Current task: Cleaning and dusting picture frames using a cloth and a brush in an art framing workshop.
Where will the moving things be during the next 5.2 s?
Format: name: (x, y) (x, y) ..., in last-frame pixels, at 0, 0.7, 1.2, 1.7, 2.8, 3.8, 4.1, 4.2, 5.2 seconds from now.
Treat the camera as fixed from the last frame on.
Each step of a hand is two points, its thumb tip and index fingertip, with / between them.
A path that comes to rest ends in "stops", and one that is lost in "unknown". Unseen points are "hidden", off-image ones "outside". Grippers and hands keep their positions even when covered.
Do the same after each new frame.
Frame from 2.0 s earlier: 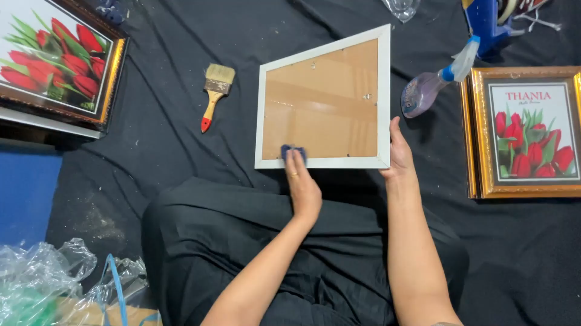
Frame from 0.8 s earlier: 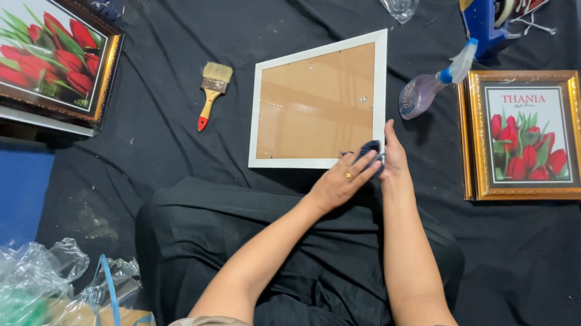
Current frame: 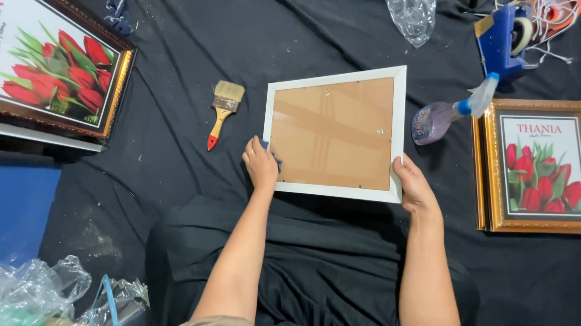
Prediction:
white picture frame: (332, 135) (331, 129) (326, 133) (327, 133) (324, 123) stops
dark blue wiping cloth: (270, 155) (271, 107) (268, 88) (301, 75) (367, 56) (268, 73) (306, 82) (344, 91) (275, 100)
left hand: (267, 151)/(257, 138) (268, 110)/(268, 104) (270, 94)/(266, 88) (298, 82)/(299, 72) (365, 66)/(364, 54) (259, 91)/(264, 72) (311, 100)/(306, 82) (349, 110)/(350, 91) (275, 113)/(277, 100)
right hand: (394, 156)/(391, 147) (394, 149)/(391, 147) (391, 152)/(387, 150) (389, 153)/(386, 150) (388, 142)/(386, 137) stops

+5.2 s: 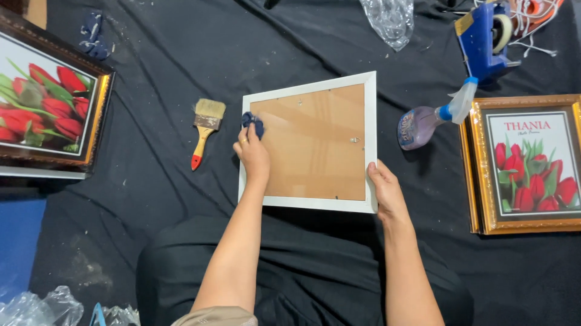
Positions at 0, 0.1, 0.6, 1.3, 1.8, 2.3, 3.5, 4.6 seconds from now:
dark blue wiping cloth: (252, 124) (259, 131) (248, 154) (242, 177) (286, 178) (351, 180) (358, 181) (319, 95)
left hand: (254, 137)/(254, 124) (268, 146)/(264, 134) (260, 170)/(249, 154) (251, 190)/(244, 176) (284, 200)/(289, 185) (350, 203)/(356, 183) (349, 197)/(365, 182) (312, 109)/(318, 90)
right hand: (370, 163)/(369, 156) (370, 163)/(369, 156) (370, 165)/(368, 157) (386, 160)/(369, 158) (387, 159)/(371, 157) (386, 153)/(374, 152) (390, 157)/(370, 158) (387, 159)/(372, 160)

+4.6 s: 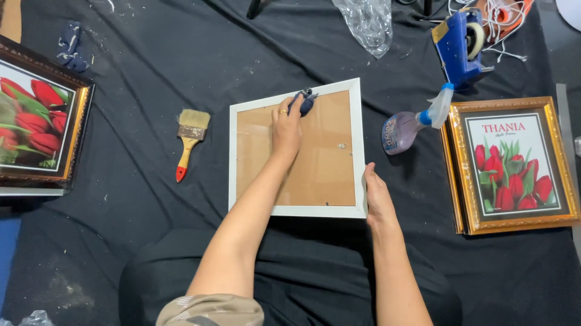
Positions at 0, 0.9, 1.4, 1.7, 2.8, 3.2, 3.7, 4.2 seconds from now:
white picture frame: (295, 152) (293, 154) (297, 150) (293, 154) (297, 158) (296, 161) (293, 164) (287, 171)
dark blue wiping cloth: (303, 102) (284, 160) (261, 108) (245, 189) (236, 175) (237, 182) (234, 192) (224, 187)
left hand: (297, 115)/(302, 97) (279, 179)/(286, 160) (259, 122)/(259, 102) (246, 203)/(245, 181) (241, 179)/(235, 173) (226, 177)/(226, 174) (234, 181)/(235, 173) (205, 170)/(237, 169)
right hand: (373, 164)/(358, 165) (371, 164)/(357, 165) (372, 163)/(359, 165) (371, 165)/(357, 167) (360, 171)/(359, 172) (348, 181)/(357, 177) (347, 182)/(360, 181) (222, 208)/(213, 193)

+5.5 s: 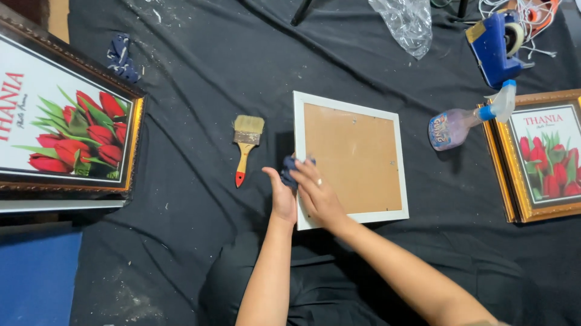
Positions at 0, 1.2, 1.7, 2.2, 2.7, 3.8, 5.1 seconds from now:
dark blue wiping cloth: (293, 171) (329, 101) (335, 101) (387, 109) (386, 111) (349, 100) (395, 142)
left hand: (261, 170)/(294, 153) (307, 170)/(292, 151) (305, 171)/(292, 152) (308, 172)/(294, 152) (307, 171)/(293, 151) (307, 170)/(294, 149) (302, 167)/(289, 147)
right hand: (300, 187)/(289, 172) (327, 112)/(321, 99) (332, 114)/(328, 99) (384, 117)/(377, 109) (389, 122)/(382, 116) (352, 112)/(346, 104) (400, 147)/(397, 140)

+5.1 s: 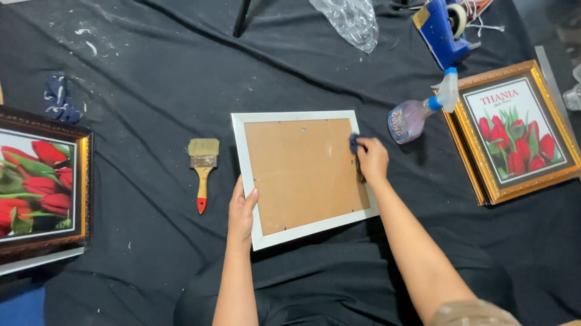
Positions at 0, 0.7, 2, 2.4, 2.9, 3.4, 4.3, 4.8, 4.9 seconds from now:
dark blue wiping cloth: (355, 143) (350, 124) (368, 191) (321, 212) (284, 226) (319, 218) (261, 235) (258, 240) (260, 241)
left hand: (256, 190)/(242, 171) (253, 189)/(240, 171) (256, 191)/(241, 167) (253, 192)/(243, 172) (248, 193)/(243, 175) (238, 198)/(238, 184) (241, 218)/(239, 196) (240, 215)/(238, 195) (239, 214)/(238, 194)
right hand: (360, 148)/(357, 142) (355, 129)/(351, 121) (371, 194)/(370, 187) (332, 221)/(326, 216) (294, 237)/(287, 235) (324, 229)/(317, 222) (270, 247)/(259, 236) (263, 246)/(252, 241) (267, 247)/(257, 243)

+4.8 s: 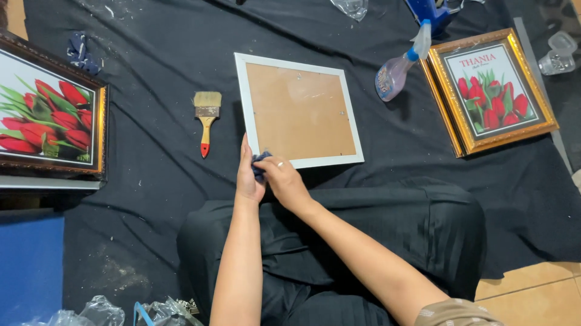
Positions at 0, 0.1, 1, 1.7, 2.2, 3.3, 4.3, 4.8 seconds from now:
dark blue wiping cloth: (261, 165) (262, 165) (336, 148) (298, 160) (304, 134) (322, 132) (259, 131) (310, 107)
left hand: (245, 144)/(243, 132) (244, 144)/(243, 133) (239, 145)/(241, 140) (234, 147)/(244, 139) (245, 148)/(250, 139) (239, 144)/(246, 138) (254, 146)/(250, 140) (254, 146)/(250, 139)
right hand: (266, 173)/(256, 164) (269, 172)/(259, 166) (344, 152)/(337, 147) (299, 168)/(293, 161) (306, 140)/(302, 131) (325, 136)/(320, 129) (262, 145)/(253, 133) (310, 114)/(308, 106)

